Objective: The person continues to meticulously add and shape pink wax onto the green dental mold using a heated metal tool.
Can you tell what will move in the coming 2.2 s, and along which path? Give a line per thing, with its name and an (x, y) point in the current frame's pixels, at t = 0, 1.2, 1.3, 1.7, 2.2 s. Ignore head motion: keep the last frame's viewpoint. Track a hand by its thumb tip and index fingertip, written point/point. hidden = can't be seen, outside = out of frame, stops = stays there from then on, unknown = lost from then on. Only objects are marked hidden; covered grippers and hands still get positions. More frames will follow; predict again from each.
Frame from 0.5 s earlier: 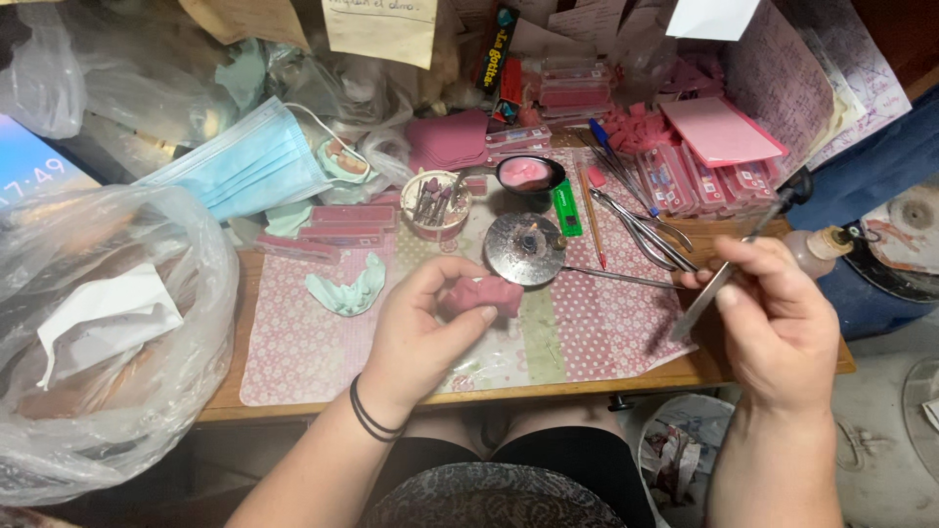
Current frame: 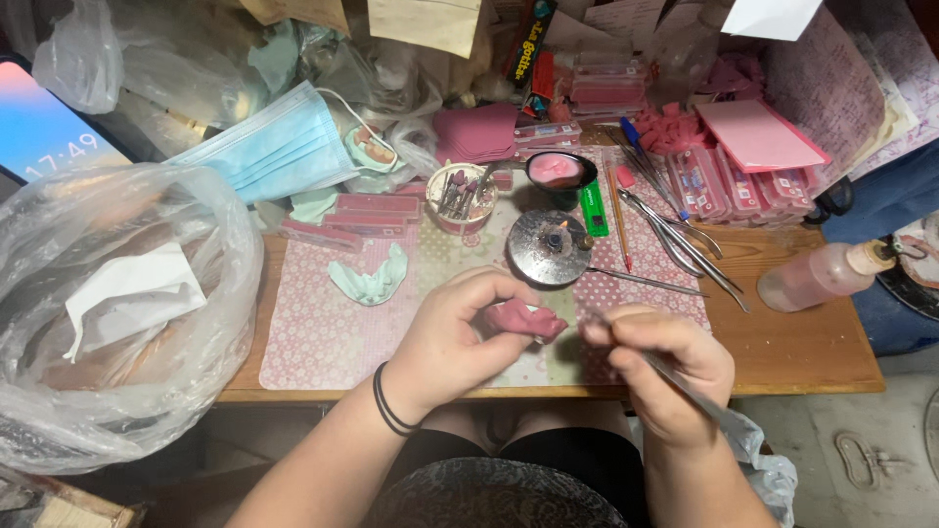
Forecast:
pink wax dental model: (524, 320) (525, 339) (529, 340) (536, 343) (538, 339)
long metal wax knife: (672, 378) (653, 380) (656, 380) (659, 400) (662, 401)
left hand: (519, 332)/(534, 307) (533, 357)/(544, 333) (532, 357)/(546, 335) (534, 358)/(541, 332) (532, 354)/(539, 323)
right hand: (615, 357)/(619, 334) (584, 379)/(613, 371) (588, 380)/(614, 374) stops

